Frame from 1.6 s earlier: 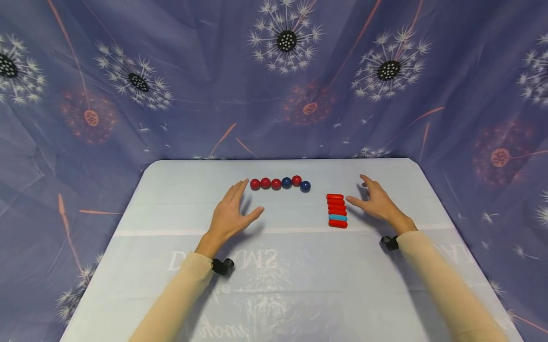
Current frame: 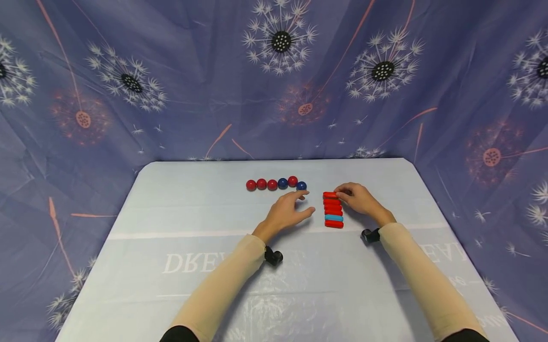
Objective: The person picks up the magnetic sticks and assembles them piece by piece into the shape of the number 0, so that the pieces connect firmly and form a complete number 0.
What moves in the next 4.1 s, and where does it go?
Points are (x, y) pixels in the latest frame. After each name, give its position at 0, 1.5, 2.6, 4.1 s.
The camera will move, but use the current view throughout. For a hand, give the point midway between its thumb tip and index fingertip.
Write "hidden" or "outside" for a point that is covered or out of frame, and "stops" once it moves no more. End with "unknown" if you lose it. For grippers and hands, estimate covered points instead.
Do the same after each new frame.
red magnetic stick: (331, 195) (293, 200) (275, 206) (274, 206)
left hand: (312, 201) (291, 201) (271, 207) (271, 207)
right hand: (337, 194) (298, 202) (278, 207) (301, 180)

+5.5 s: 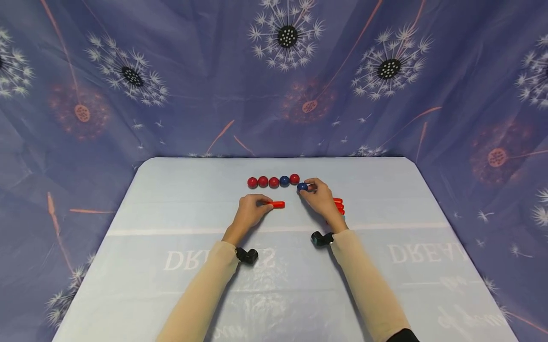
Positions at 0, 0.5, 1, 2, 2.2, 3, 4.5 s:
blue magnetic ball: (302, 188) (296, 199) (291, 203) stops
left hand: (273, 205) (272, 205) (272, 205) (272, 205) (273, 204) (271, 204) (253, 181)
right hand: (303, 187) (297, 199) (291, 203) stops

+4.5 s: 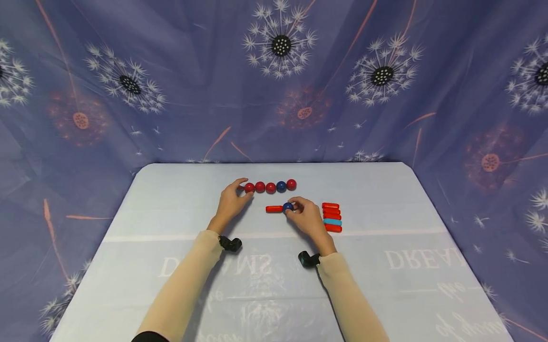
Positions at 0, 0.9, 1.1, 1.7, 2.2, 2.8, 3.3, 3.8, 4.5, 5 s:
red magnetic ball: (249, 188) (247, 190) (246, 193) (245, 201) (250, 205) (251, 206) (258, 208) stops
left hand: (249, 186) (246, 189) (245, 192) (244, 201) (249, 205) (251, 207) (258, 209) stops

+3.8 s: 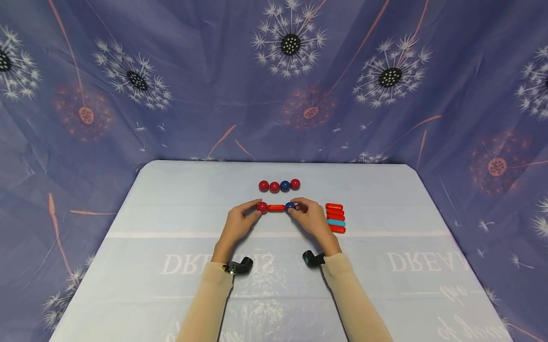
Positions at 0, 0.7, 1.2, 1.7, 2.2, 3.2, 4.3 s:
red magnetic stick: (334, 206) (334, 206) (334, 206) (334, 206) (334, 206) (334, 205) (321, 202)
right hand: (289, 207) (289, 207) (292, 205) (303, 199) (336, 201) (340, 206) (326, 206)

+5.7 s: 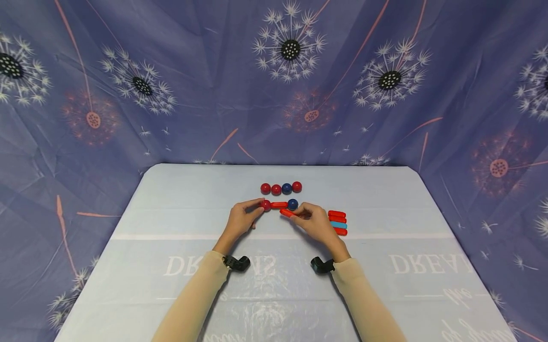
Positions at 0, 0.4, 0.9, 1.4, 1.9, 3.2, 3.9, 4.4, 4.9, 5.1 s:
red magnetic stick: (289, 214) (283, 215) (279, 215) (276, 216) (275, 214) (270, 218) stops
right hand: (292, 219) (287, 219) (282, 220) (278, 219) (276, 217) (272, 223) (268, 221) (283, 201) (298, 188) (300, 186)

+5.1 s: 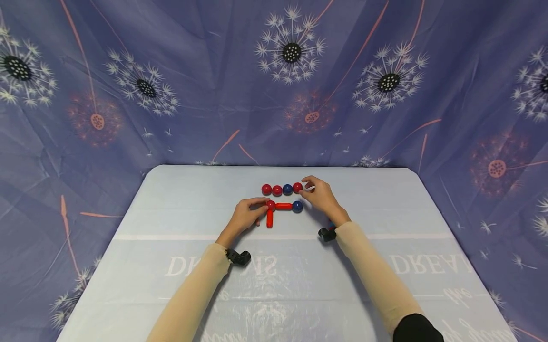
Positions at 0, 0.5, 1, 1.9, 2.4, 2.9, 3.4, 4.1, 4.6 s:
red magnetic ball: (297, 188) (297, 188) (298, 188) (302, 189) (293, 197) (282, 214) (279, 224) (273, 231) (272, 227)
right hand: (301, 187) (300, 187) (301, 187) (304, 189) (295, 198) (284, 216) (280, 227) (274, 234) (273, 229)

